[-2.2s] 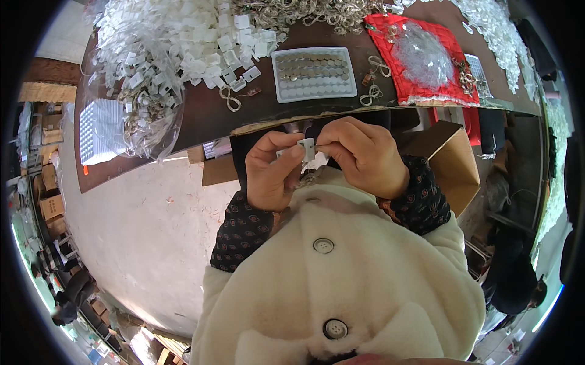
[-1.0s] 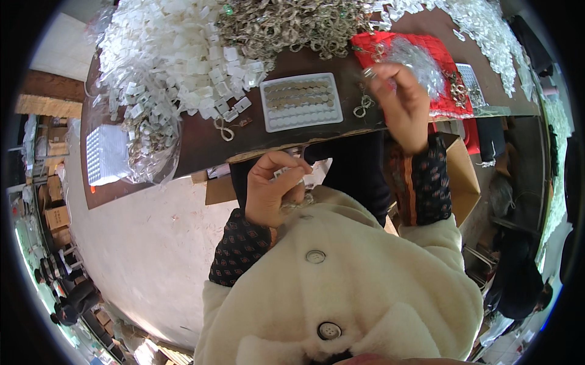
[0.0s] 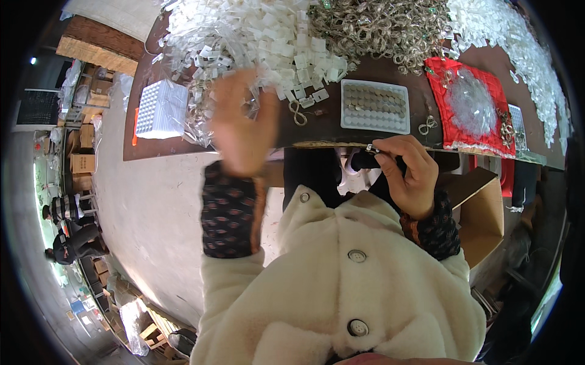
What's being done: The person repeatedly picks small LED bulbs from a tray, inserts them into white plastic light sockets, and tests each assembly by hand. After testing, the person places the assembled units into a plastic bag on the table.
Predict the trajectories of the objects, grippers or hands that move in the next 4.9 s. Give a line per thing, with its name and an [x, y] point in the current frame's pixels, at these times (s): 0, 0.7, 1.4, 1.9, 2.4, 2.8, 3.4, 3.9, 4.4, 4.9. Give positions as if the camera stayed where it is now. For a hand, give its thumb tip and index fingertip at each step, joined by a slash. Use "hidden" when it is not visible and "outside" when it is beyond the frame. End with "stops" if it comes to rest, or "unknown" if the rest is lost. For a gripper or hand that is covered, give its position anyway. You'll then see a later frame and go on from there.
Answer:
coiled LED wire bundle: [375, 151] [364, 159] [351, 169] [352, 172] [368, 185] [370, 180] [349, 163] [339, 157] [342, 158] [342, 164]
white hinged plastic socket: hidden hidden [326, 153] [328, 159] [320, 152] [327, 153] [321, 135] [323, 128] [328, 127] [335, 131]
left hand: [270, 90]/[257, 73] [360, 130]/[357, 105] [333, 171]/[319, 160] [338, 178]/[325, 169] [328, 174]/[315, 164] [331, 171]/[319, 162] [320, 149]/[319, 139] [316, 141]/[318, 133] [320, 140]/[323, 131] [327, 146]/[327, 134]
right hand: [380, 154]/[379, 142] [403, 144]/[397, 132] [357, 168]/[358, 161] [354, 173]/[351, 163] [346, 175]/[342, 165] [351, 170]/[349, 154] [362, 146]/[357, 133] [363, 114]/[356, 103] [356, 123]/[355, 114] [349, 146]/[347, 136]

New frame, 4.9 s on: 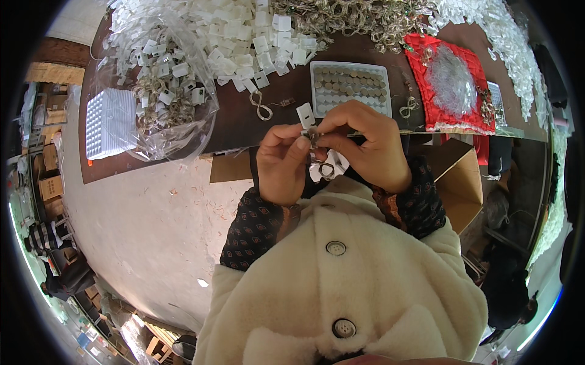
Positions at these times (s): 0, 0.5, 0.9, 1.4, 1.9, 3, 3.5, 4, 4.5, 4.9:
coiled LED wire bundle: [324, 168] [321, 167] [318, 161] [319, 182] [317, 195] [340, 191] [343, 192] [345, 194] [349, 193] [344, 198]
white hinged plastic socket: [308, 123] [300, 117] [296, 118] [302, 127] [320, 145] [331, 154] [334, 155] [338, 158] [346, 160] [340, 163]
left hand: [301, 142]/[299, 128] [295, 137]/[295, 124] [289, 134]/[289, 121] [294, 148]/[292, 137] [304, 157]/[312, 148] [317, 153]/[327, 154] [320, 153]/[327, 150] [325, 153]/[330, 155] [332, 162]/[338, 148] [332, 167]/[330, 151]
right hand: [327, 140]/[325, 130] [321, 132]/[311, 129] [326, 87]/[319, 76] [319, 143]/[312, 134] [325, 136]/[317, 129] [438, 105]/[441, 97] [444, 99]/[446, 96] [448, 94]/[450, 88] [410, 129]/[408, 115] [352, 174]/[352, 164]

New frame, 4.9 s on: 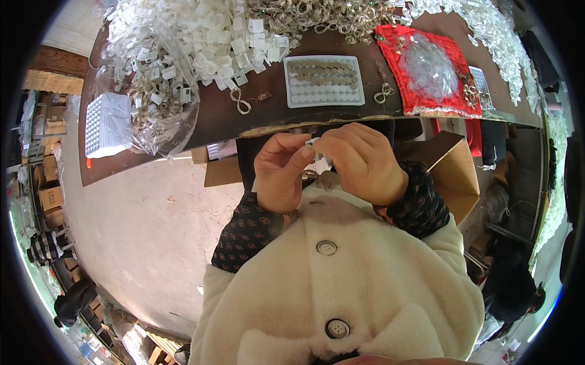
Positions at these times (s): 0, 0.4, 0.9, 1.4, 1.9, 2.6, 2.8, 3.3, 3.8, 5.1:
coiled LED wire bundle: [240, 101] [240, 101] [263, 97] [293, 149] [295, 174] [307, 128] [308, 129] [327, 118] [301, 132] [319, 157]
white hinged plastic socket: hidden hidden hidden hidden hidden hidden hidden [279, 97] [301, 139] [262, 138]
left hand: [305, 151]/[303, 136] [299, 156]/[297, 141] [267, 106]/[261, 91] [289, 142]/[301, 130] [289, 141]/[303, 125] [254, 89]/[242, 79] [232, 68]/[222, 64] [273, 118]/[273, 111] [293, 157]/[288, 137] [277, 157]/[260, 145]
right hand: [325, 155]/[321, 143] [322, 148]/[320, 144] [306, 144]/[302, 130] [304, 143]/[297, 126] [308, 145]/[304, 132] [313, 126]/[311, 113] [315, 125]/[312, 115] [330, 106]/[325, 96] [312, 127]/[305, 120] [294, 161]/[280, 143]

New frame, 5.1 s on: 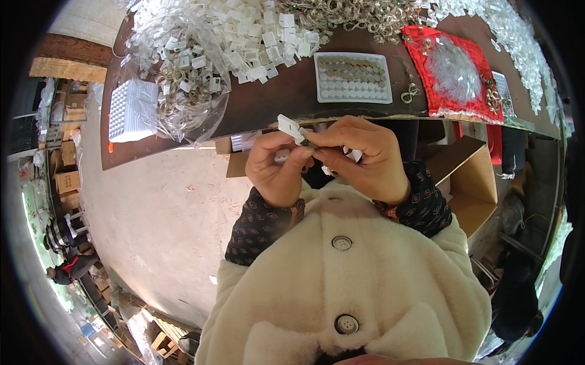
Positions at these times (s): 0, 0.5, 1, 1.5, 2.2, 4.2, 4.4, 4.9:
coiled LED wire bundle: [347, 151] [340, 144] [341, 141] [334, 148] [342, 140] [328, 162] [332, 164] [330, 166]
white hinged plastic socket: [292, 130] [289, 130] [290, 133] [292, 126] [318, 113] [320, 114] [324, 121] [324, 135]
left hand: [306, 149]/[290, 136] [295, 145]/[283, 137] [297, 147]/[281, 142] [291, 140]/[284, 130] [314, 126]/[313, 118] [313, 133]/[316, 125] [314, 136]/[318, 129] [309, 132]/[322, 127]
right hand: [323, 153]/[310, 135] [316, 148]/[312, 125] [318, 151]/[316, 127] [311, 154]/[313, 129] [381, 82]/[381, 75] [340, 140]/[332, 123] [339, 129]/[334, 110] [335, 145]/[332, 137]

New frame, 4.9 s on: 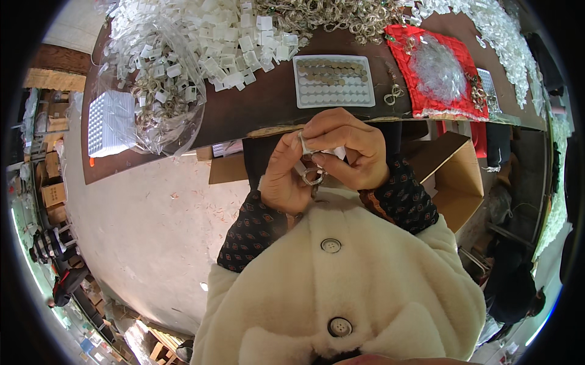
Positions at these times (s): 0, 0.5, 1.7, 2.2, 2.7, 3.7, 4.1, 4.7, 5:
coiled LED wire bundle: [313, 174] [320, 176] [334, 163] [338, 161] [329, 165] [324, 173] [331, 172] [315, 171] hidden
white hinged plastic socket: [304, 143] [314, 143] [322, 140] [325, 140] [322, 142] [325, 150] [317, 148] [297, 154] hidden
coiled LED wire bundle: [393, 95] [393, 95] [393, 95] [393, 95] [393, 95] [393, 95] [387, 94] [329, 143] [323, 140]
left hand: [289, 141]/[302, 134] [291, 142]/[311, 136] [312, 141]/[317, 136] [312, 141]/[318, 132] [316, 148]/[315, 136] [318, 153]/[317, 145] [308, 137]/[321, 135] [316, 141]/[319, 134] [255, 95]/[236, 76]
right hand: [317, 154]/[313, 146] [326, 153]/[326, 143] [388, 66]/[391, 62] [380, 96]/[375, 90] [342, 151]/[332, 139] [342, 150]/[344, 148] [391, 76]/[396, 68] [342, 142]/[335, 131] [340, 139]/[335, 125]

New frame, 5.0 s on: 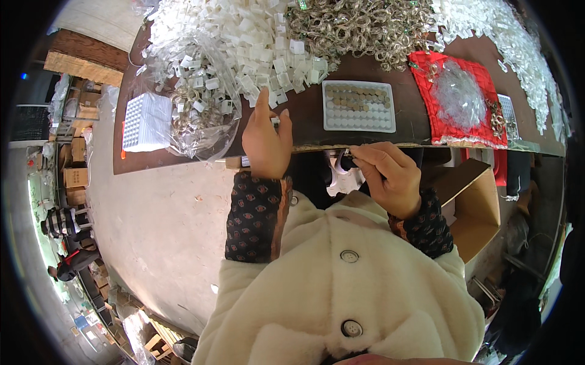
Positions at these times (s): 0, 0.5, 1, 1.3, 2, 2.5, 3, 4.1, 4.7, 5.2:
coiled LED wire bundle: [345, 162] [343, 160] [364, 169] [362, 170] [356, 171] [351, 172] [358, 174] [338, 163] stops
white hinged plastic socket: hidden hidden [316, 147] [322, 148] [336, 143] [305, 156] [310, 166] [314, 139] stops
left hand: [286, 114]/[269, 94] [278, 111]/[268, 106] [323, 167]/[314, 151] [328, 169]/[320, 155] [337, 159]/[325, 149] [312, 169]/[298, 162] [319, 180]/[304, 168] [310, 151]/[311, 142] stops
right hand: [360, 162]/[356, 148] [357, 159]/[354, 147] [342, 163]/[339, 152] [347, 165]/[343, 153] [348, 159]/[345, 151] [331, 174]/[333, 161] [336, 179]/[342, 166] [368, 108]/[364, 98] [362, 112]/[359, 105] [358, 117]/[351, 109]

